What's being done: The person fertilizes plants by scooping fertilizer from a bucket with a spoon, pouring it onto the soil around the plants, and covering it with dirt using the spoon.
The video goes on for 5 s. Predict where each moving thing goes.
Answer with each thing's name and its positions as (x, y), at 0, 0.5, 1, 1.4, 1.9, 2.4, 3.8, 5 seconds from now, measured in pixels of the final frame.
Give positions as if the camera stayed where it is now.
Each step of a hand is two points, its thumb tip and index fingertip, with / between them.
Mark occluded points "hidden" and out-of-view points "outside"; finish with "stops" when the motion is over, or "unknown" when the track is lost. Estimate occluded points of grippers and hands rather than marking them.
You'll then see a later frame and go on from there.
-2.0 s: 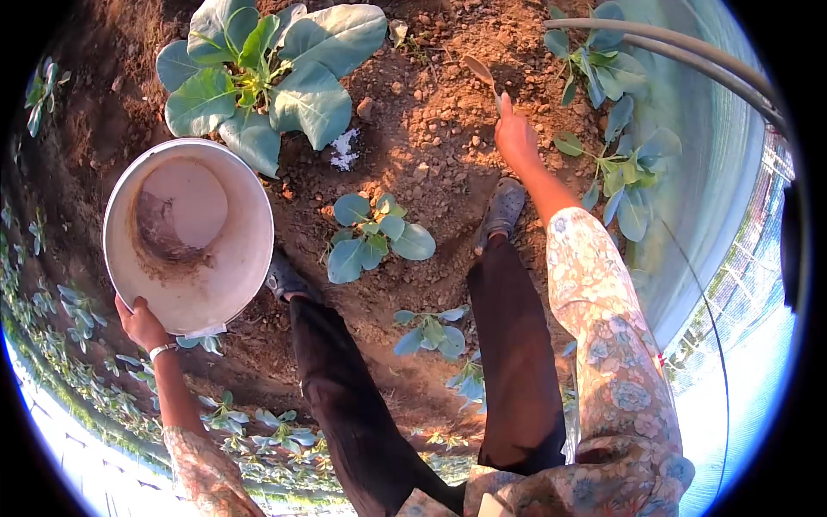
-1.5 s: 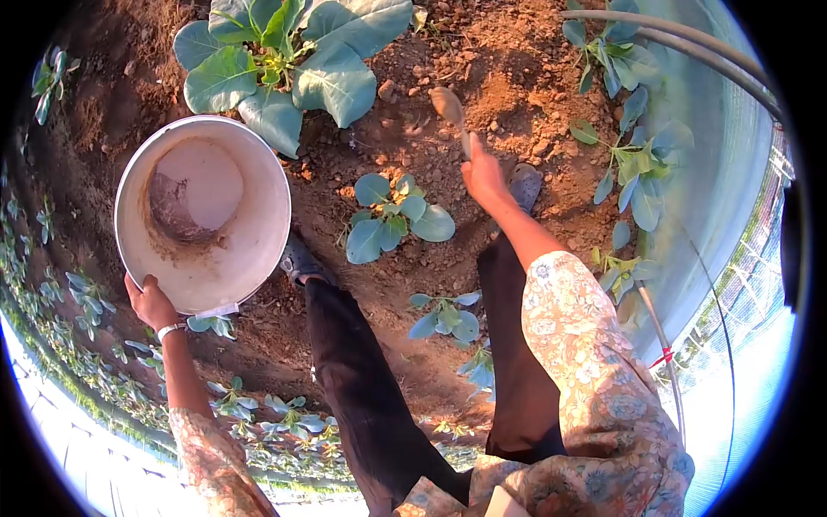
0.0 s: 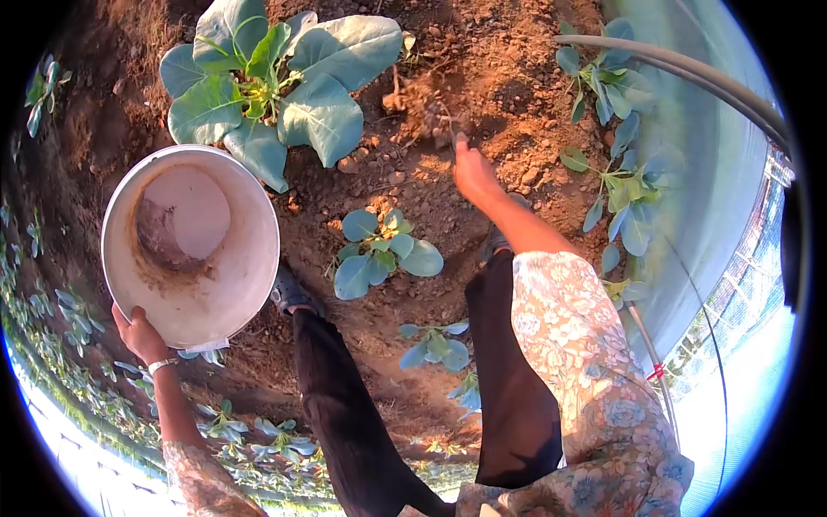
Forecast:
white plastic bucket: (191, 247) (191, 245) (191, 243) (180, 255) (158, 272) (89, 269) (79, 101) (48, 92)
large metal spoon: (448, 118) (420, 83) (441, 173) (392, 157) (474, 116) (448, 51) outside outside
left hand: (135, 310)/(123, 293) (136, 304)/(124, 287) (135, 303)/(124, 287) (130, 302)/(117, 292) (130, 314)/(116, 297) (53, 331)/(52, 312) unknown
right hand: (468, 160)/(469, 133) (443, 120)/(447, 111) (444, 226)/(453, 198) (402, 208)/(408, 179) (454, 235)/(466, 159) (447, 41)/(471, 52) (262, 86)/(272, 87) (269, 91)/(272, 90)

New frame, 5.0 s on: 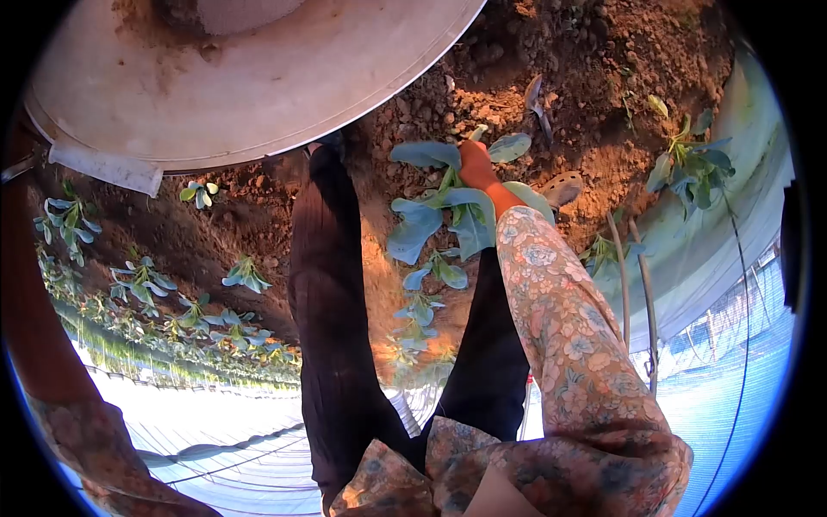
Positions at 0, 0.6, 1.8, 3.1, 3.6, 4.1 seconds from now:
white plastic bucket: (239, 62) (236, 64) (228, 84) outside outside outside
large metal spoon: (538, 109) (538, 109) (538, 109) (545, 102) (552, 151) (568, 173)
right hand: (457, 161)/(458, 158) (459, 152)/(462, 152) (396, 183)/(397, 184) (544, 146)/(553, 143) (535, 190)/(549, 174) (547, 209)/(561, 193)

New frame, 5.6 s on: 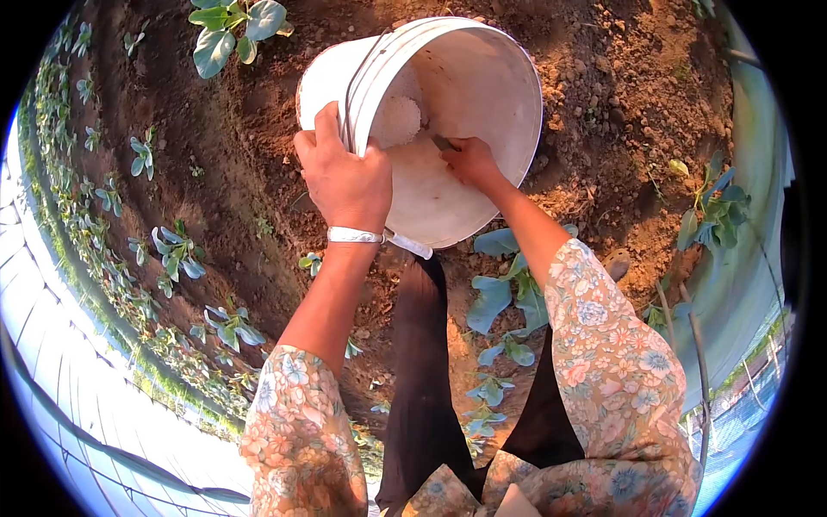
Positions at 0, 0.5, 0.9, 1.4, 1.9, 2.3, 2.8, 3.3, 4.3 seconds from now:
white plastic bucket: (424, 127) (454, 133) (453, 134) (449, 133) (443, 133) (451, 136) (455, 134) (470, 136) (473, 132)
large metal spoon: (430, 134) (708, 258) (670, 234) (662, 232) (701, 250) (715, 268) (711, 282) (566, 171) (691, 274)
left hand: (361, 146)/(333, 106) (353, 132)/(332, 102) (354, 129)/(335, 102) (347, 128)/(328, 101) (346, 130)/(328, 101) (362, 134)/(342, 102) (370, 134)/(347, 104) (386, 134)/(356, 105) (399, 128)/(369, 98)
right hand: (446, 154)/(443, 149) (560, 245)/(550, 217) (576, 236)/(574, 218) (582, 238)/(576, 226) (600, 247)/(591, 232) (625, 265)/(616, 255) (644, 270)/(640, 269) (508, 192)/(505, 186) (600, 276)/(589, 255)

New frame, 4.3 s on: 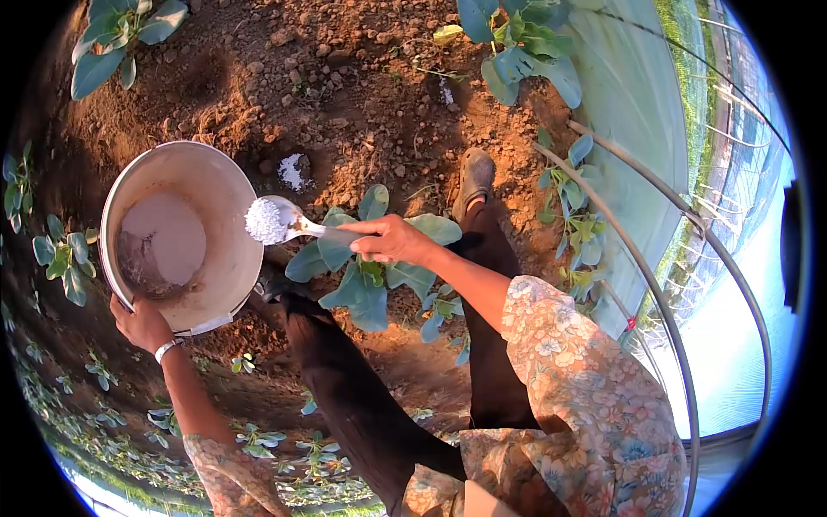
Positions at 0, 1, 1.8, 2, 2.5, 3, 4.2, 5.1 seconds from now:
white plastic bucket: (182, 238) (175, 246) (174, 244) (174, 245) (169, 253) (173, 244) (185, 229) (182, 228)
large metal spoon: (298, 226) (405, 122) (419, 110) (466, 101) (384, 54) (396, 33) (601, 132) (550, 106)
left hand: (133, 295)/(115, 291) (125, 308)/(110, 301) (124, 305)/(110, 298) (123, 307)/(110, 299) (119, 313)/(108, 306) (121, 307)/(106, 299) (129, 278)/(110, 275) (130, 280)/(109, 281)
right hand: (357, 245)/(346, 229) (432, 152)/(437, 143) (464, 125)/(442, 107) (493, 125)/(478, 104) (417, 78)/(423, 72) (430, 56)/(430, 51) (588, 153)/(590, 153) (537, 123)/(547, 116)

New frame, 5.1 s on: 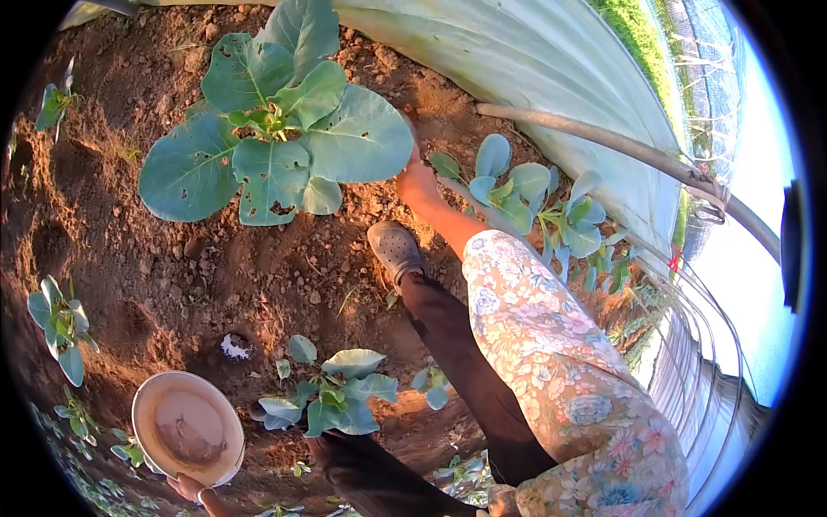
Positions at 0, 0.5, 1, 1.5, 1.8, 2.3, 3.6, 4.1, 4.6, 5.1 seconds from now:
white plastic bucket: (187, 428) (190, 428) (185, 432) (182, 436) (186, 435) (187, 434) (182, 438) (180, 442) (165, 475) (165, 460)
large metal spoon: (412, 136) (392, 160) (369, 189) (344, 221) (231, 249) (231, 249) (239, 235) (197, 292) (186, 344) (113, 317)
left hand: (175, 476)/(166, 477) (177, 475)/(168, 473) (174, 477)/(164, 475) (170, 480)/(161, 477) (172, 483)/(165, 479) (170, 482)/(164, 481) (171, 485)/(165, 479) (171, 485)/(163, 479) (168, 487)/(160, 486) (167, 497)/(158, 489)
right hand: (409, 172)/(422, 146) (389, 146)/(398, 110) (376, 149)/(373, 126) (359, 230)/(361, 200) (331, 177)/(342, 158) (322, 124)/(331, 123) (247, 240)/(246, 215) (221, 312)/(212, 297) (213, 377)/(186, 354) (124, 342)/(116, 314)

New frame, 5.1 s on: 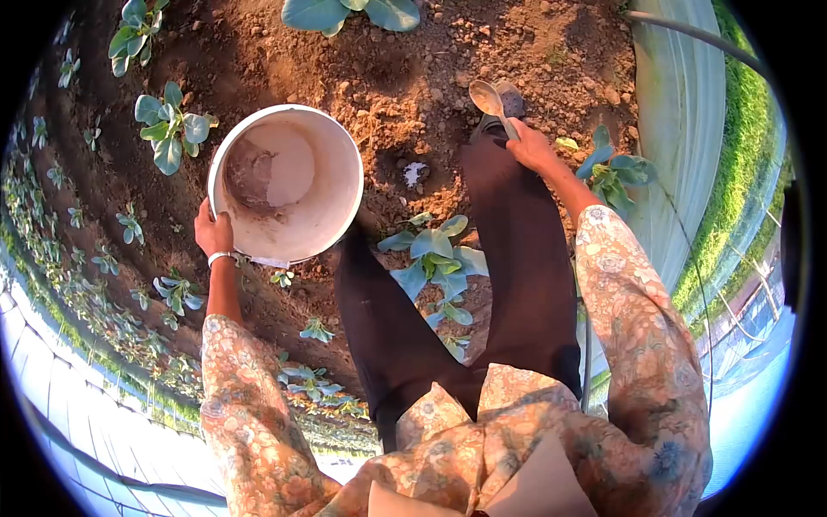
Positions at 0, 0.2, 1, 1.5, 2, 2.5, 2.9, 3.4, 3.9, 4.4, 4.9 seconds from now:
white plastic bucket: (286, 184) (251, 156) (241, 126) (247, 102) (234, 93) (227, 96) (252, 90) (252, 94) (253, 95) (257, 96) (273, 90)
large metal spoon: (496, 109) (462, 122) (429, 165) (447, 166) (289, 83) (279, 92) (341, 104) (439, 73) (425, 53) (457, 78) (451, 54)
left hand: (220, 214)/(210, 196) (180, 198)/(174, 176) (168, 136)/(165, 130) (177, 134)/(172, 119) (195, 134)/(178, 115) (195, 132)/(179, 114) (190, 134)/(177, 115) (182, 136)/(173, 119) (183, 135)/(174, 118) (186, 136)/(176, 120) (200, 130)/(187, 113)
right hand: (509, 143)/(509, 119) (476, 150)/(474, 129) (434, 195)/(437, 174) (446, 199)/(451, 179) (317, 105)/(309, 86) (290, 101)/(291, 95) (373, 132)/(367, 110) (444, 98)/(454, 86) (413, 79)/(422, 81) (432, 96)/(449, 97) (448, 97)/(465, 81)

